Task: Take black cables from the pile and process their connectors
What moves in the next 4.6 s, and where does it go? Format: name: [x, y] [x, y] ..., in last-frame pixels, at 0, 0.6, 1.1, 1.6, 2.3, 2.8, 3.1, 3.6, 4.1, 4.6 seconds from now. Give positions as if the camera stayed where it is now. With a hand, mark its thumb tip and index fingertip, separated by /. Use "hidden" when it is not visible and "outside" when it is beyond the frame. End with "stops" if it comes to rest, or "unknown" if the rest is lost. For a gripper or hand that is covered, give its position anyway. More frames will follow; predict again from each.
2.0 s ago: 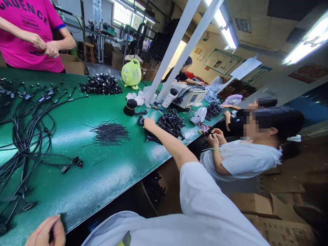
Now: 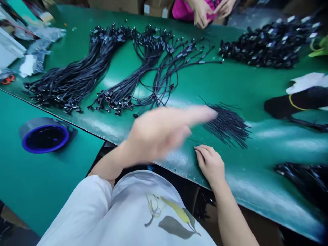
black cable with connectors: hidden [153, 114] [106, 74] [133, 108] [139, 116] [144, 120] [163, 148] [167, 146] [177, 162] [179, 179]
left hand: [162, 113]/[162, 103] [153, 122]/[156, 130] [71, 149]/[78, 157] [104, 132]/[113, 133] [110, 119]/[118, 115] [111, 125]/[119, 118] [165, 162]/[167, 162] [162, 151]/[162, 157] [177, 169]/[180, 162] [181, 170]/[180, 180]
right hand: [197, 151]/[193, 148] [172, 117]/[177, 98] unknown

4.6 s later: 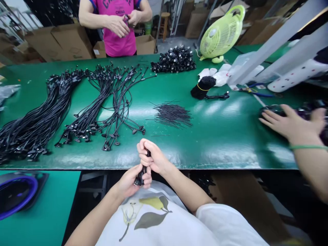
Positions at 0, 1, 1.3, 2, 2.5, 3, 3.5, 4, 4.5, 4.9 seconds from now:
black cable with connectors: [143, 171] [143, 142] [143, 143] [148, 146] [146, 148] [137, 145] [127, 156] [140, 142] [158, 152] [160, 147]
left hand: [145, 163]/[149, 173] [144, 147]/[148, 143] [142, 151]/[142, 153] [147, 154]/[141, 161] [149, 153]/[146, 157] [132, 144]/[142, 145] [118, 146]/[133, 156] [143, 150]/[143, 139] [154, 144]/[162, 149] [158, 145]/[160, 155]
right hand: [142, 143]/[142, 150] [146, 150]/[144, 152] [141, 157]/[138, 154] [139, 161]/[147, 159] [142, 157]/[145, 156] [137, 141]/[142, 147] [134, 152]/[137, 157] [146, 147]/[144, 152] [161, 140]/[154, 144] [161, 144]/[157, 145]

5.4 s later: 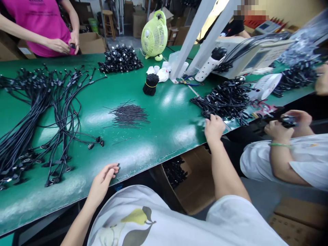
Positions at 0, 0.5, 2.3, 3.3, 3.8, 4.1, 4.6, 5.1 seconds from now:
black cable with connectors: [208, 118] [193, 106] hidden hidden hidden hidden hidden hidden
black cable with connectors: hidden hidden [16, 156] [50, 160] [48, 180] [61, 180] [68, 171] [85, 178]
left hand: [115, 169]/[118, 166] [102, 171]/[107, 167] outside [40, 186]/[47, 180] [6, 208]/[30, 205] [38, 189]/[51, 178] [56, 181]/[74, 182] [93, 180]/[96, 190]
right hand: [204, 119]/[204, 119] [187, 106]/[188, 105] [82, 122]/[88, 123] [102, 160]/[109, 159] [93, 144]/[96, 140] [89, 196]/[102, 190] [75, 161]/[83, 163] [75, 172]/[82, 174]

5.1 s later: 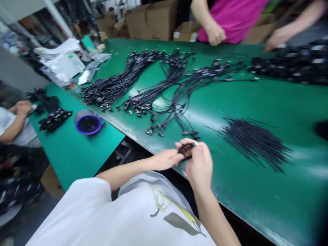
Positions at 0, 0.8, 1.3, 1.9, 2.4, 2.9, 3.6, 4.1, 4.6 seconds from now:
black cable with connectors: [186, 150] [188, 152] [184, 166] [202, 152] [201, 151] [185, 151] [180, 153] [176, 155] [198, 140]
thin black twist tie: hidden hidden [223, 151] [219, 151] [191, 151] hidden hidden hidden hidden
left hand: [185, 156]/[178, 163] [184, 159]/[178, 165] [186, 170]/[179, 173] [198, 154]/[193, 160] [198, 152]/[198, 156] [184, 154]/[190, 155] [184, 161]/[178, 162] [187, 152]/[188, 153] [194, 147]/[194, 160]
right hand: [196, 143]/[190, 147] [193, 146]/[193, 142] [188, 170]/[188, 173] [230, 158]/[228, 159] [197, 160]/[196, 161] [192, 160]/[182, 153] [183, 164]/[185, 163] [188, 149]/[187, 152] [199, 146]/[196, 153]

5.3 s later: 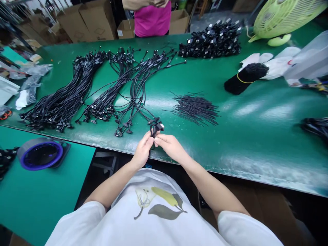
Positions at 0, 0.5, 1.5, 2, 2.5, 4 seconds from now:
black cable with connectors: [154, 131] [166, 142] [201, 146] outside hidden hidden
black cable with connectors: hidden hidden hidden hidden [135, 93] [126, 128]
left hand: [155, 137]/[160, 134] [173, 140]/[172, 142] [195, 154]/[190, 157] [186, 155]/[185, 153] [133, 120]/[132, 117] [110, 132]/[118, 138]
right hand: [154, 138]/[157, 147] [171, 127]/[167, 127] [219, 134]/[203, 131] outside/[325, 128] unknown

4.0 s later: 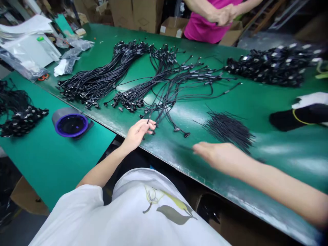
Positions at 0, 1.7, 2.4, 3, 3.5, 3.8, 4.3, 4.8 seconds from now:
black cable with connectors: [167, 126] [181, 147] [186, 149] [199, 165] [197, 205] [203, 174] [212, 163] [241, 147]
left hand: [149, 126]/[152, 133] [180, 147]/[174, 155] [187, 148]/[185, 158] [160, 133]/[162, 140] [192, 160]/[195, 160] [188, 156]/[188, 160] [187, 160]/[186, 165] [167, 134]/[165, 137]

